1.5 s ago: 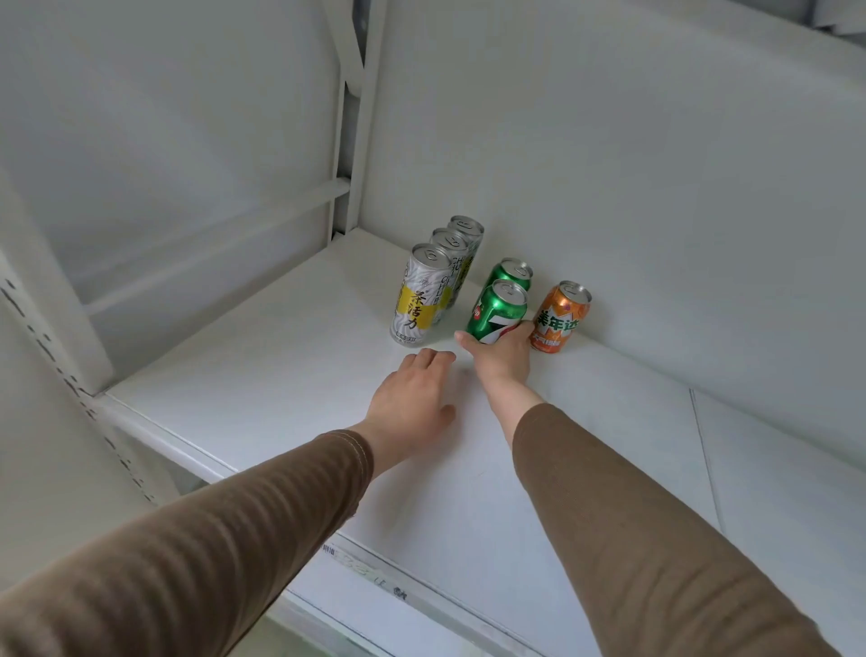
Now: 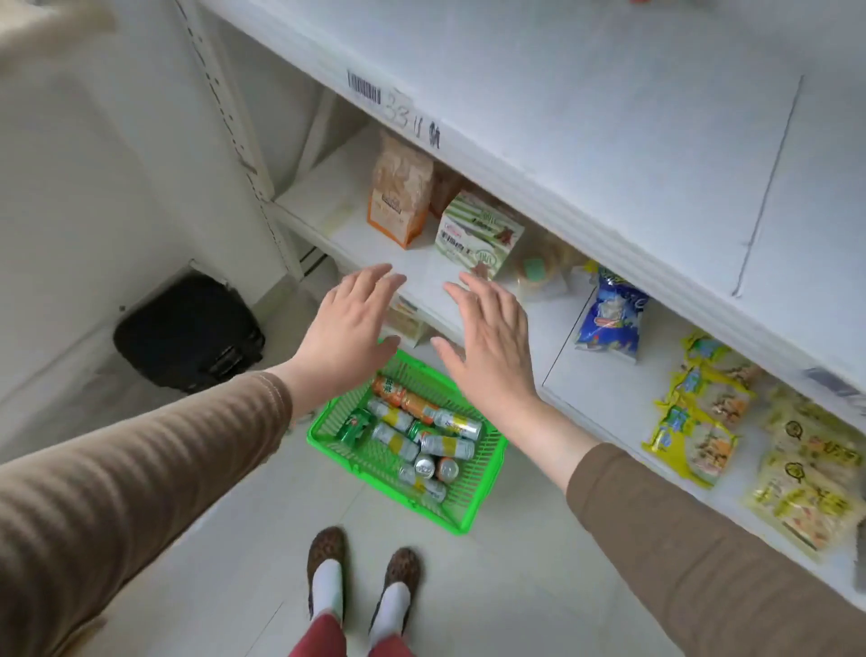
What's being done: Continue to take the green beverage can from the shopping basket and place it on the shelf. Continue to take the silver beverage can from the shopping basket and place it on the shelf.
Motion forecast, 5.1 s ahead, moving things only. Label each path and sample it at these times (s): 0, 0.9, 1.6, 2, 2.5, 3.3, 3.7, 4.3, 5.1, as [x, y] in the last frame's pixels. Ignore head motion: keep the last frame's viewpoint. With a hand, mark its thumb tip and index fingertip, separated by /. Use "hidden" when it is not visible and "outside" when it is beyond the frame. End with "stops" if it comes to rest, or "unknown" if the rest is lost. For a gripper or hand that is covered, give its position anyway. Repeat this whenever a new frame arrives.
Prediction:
slim silver and yellow can: [425, 466] [422, 466] [442, 371] [494, 68] outside outside outside outside outside
left hand: [393, 341]/[402, 278] [396, 467]/[400, 438] [388, 392]/[390, 347] [382, 167]/[379, 86] outside outside outside outside [350, 410]/[347, 362]
right hand: [436, 339]/[451, 286] [413, 481]/[422, 457] [444, 383]/[459, 363] outside/[543, 44] outside outside outside outside [399, 390]/[402, 358]

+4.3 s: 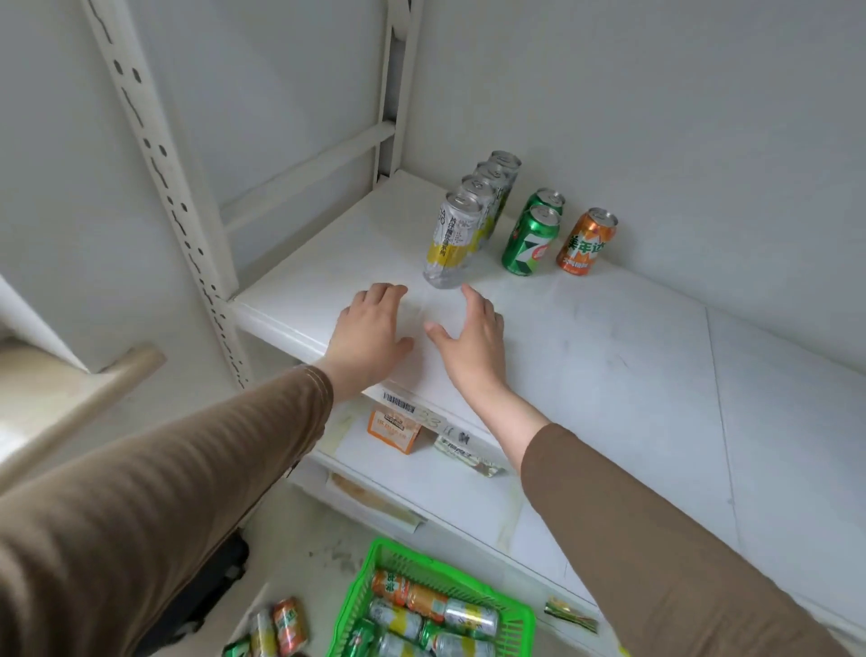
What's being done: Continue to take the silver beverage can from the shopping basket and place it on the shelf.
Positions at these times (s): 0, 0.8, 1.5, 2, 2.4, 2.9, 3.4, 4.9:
slim silver and yellow can: [399, 648] [399, 648] [393, 648] [404, 632] [440, 574] [507, 386] [461, 308] [440, 250]
left hand: [409, 338]/[401, 286] outside/[373, 621] outside/[371, 637] outside/[375, 622] [388, 621]/[369, 548] [434, 462]/[417, 373] [413, 386]/[393, 311] [393, 364]/[378, 309]
right hand: [430, 324]/[466, 290] [430, 643]/[428, 601] outside/[409, 645] outside/[415, 634] [448, 611]/[460, 561] [500, 379]/[536, 342] [453, 336]/[447, 331] [418, 331]/[452, 298]

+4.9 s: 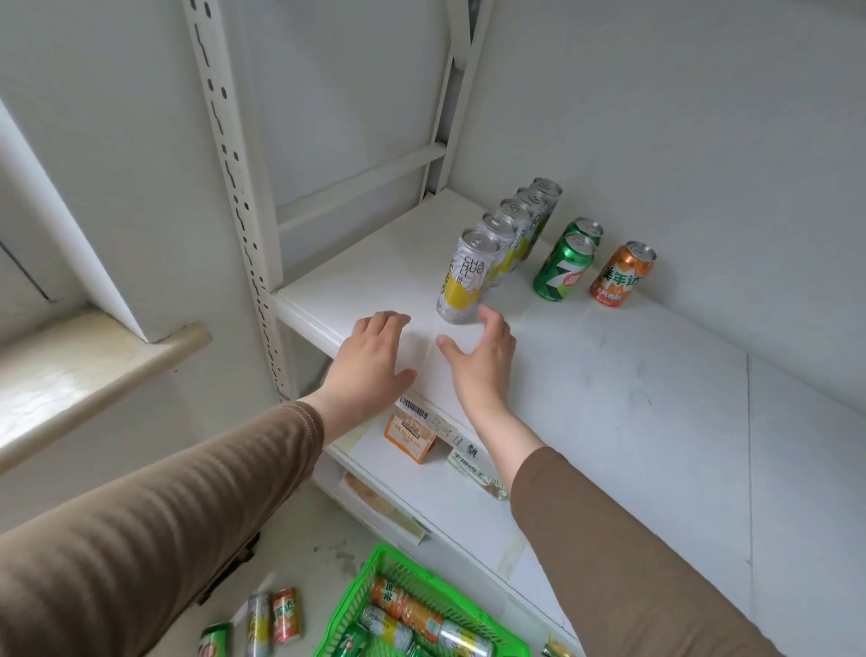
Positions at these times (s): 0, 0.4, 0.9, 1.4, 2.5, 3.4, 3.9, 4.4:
slim silver and yellow can: [387, 627] [387, 627] [387, 627] [377, 625] [437, 513] [442, 306] [448, 293] [446, 294]
left hand: [413, 369]/[405, 315] [378, 507]/[380, 443] outside/[357, 635] outside/[365, 627] [396, 580]/[381, 501] [402, 372]/[384, 308] [405, 370]/[390, 311] [394, 477]/[394, 416]
right hand: [441, 340]/[478, 313] [420, 498]/[433, 454] outside/[417, 636] [390, 648]/[392, 625] [415, 567]/[444, 513] [418, 332]/[454, 309] [423, 323]/[457, 314] [432, 464]/[446, 429]

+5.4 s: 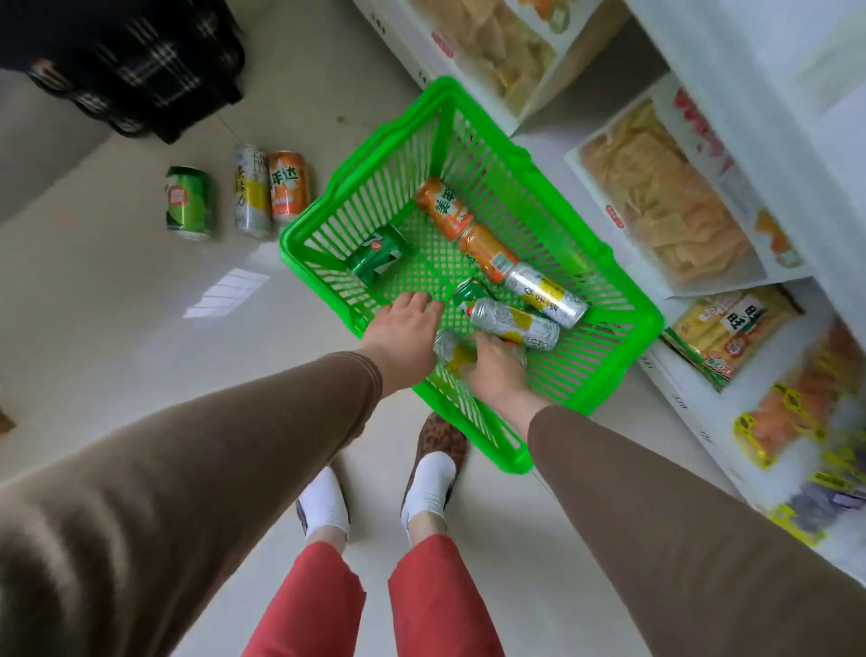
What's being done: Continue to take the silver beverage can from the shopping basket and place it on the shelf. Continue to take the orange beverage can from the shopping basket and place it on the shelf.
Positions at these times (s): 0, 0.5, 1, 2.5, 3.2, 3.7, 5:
slim silver and yellow can: [457, 354] [447, 339] [648, 63] hidden hidden hidden hidden
left hand: [429, 352]/[437, 303] [427, 326]/[434, 284] [433, 165]/outside unknown
right hand: [466, 364]/[472, 343] [446, 348]/[452, 336] [700, 27]/outside unknown

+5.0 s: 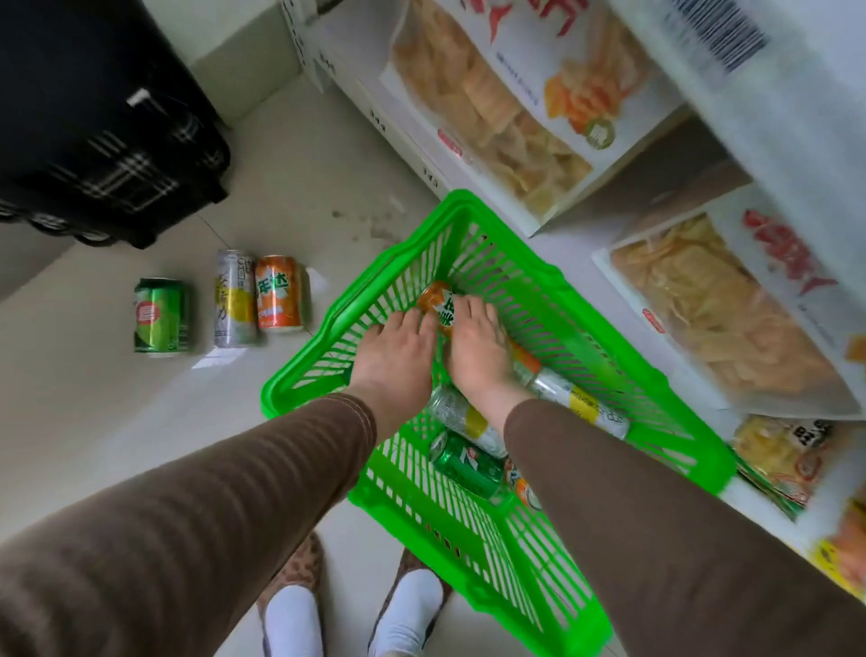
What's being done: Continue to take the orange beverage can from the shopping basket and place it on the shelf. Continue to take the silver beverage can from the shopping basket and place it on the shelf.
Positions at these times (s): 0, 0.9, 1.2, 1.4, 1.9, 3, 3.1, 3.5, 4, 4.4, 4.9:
slim silver and yellow can: [468, 420] [468, 420] [468, 420] [468, 420] [468, 420] [468, 420] [468, 420] [468, 420] [468, 420] [466, 417] [483, 395]

